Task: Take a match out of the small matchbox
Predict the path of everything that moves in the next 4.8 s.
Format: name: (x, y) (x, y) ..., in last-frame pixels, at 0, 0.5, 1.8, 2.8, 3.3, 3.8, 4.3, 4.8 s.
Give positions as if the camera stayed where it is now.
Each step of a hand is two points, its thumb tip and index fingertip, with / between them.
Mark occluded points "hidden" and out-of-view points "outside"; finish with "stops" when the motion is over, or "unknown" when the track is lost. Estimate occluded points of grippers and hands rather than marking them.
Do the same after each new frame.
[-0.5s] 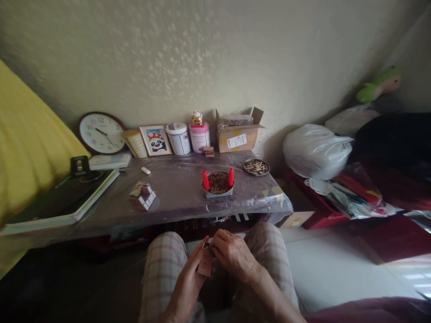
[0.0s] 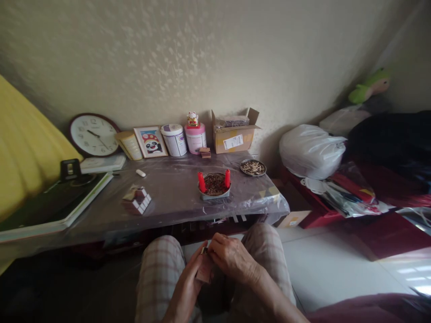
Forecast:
small brown matchbox: (205, 266) hidden (201, 260) (199, 246) (202, 247) (210, 235) (209, 232) (210, 232)
wooden match: hidden hidden (220, 237) hidden hidden hidden (223, 219) (217, 225)
right hand: (211, 250)/(211, 256) (215, 250)/(212, 253) (223, 237)/(223, 230) (201, 268)/(206, 232) (203, 264)/(204, 235) (217, 243)/(216, 227) (234, 222)/(231, 220) (222, 234)/(216, 232)

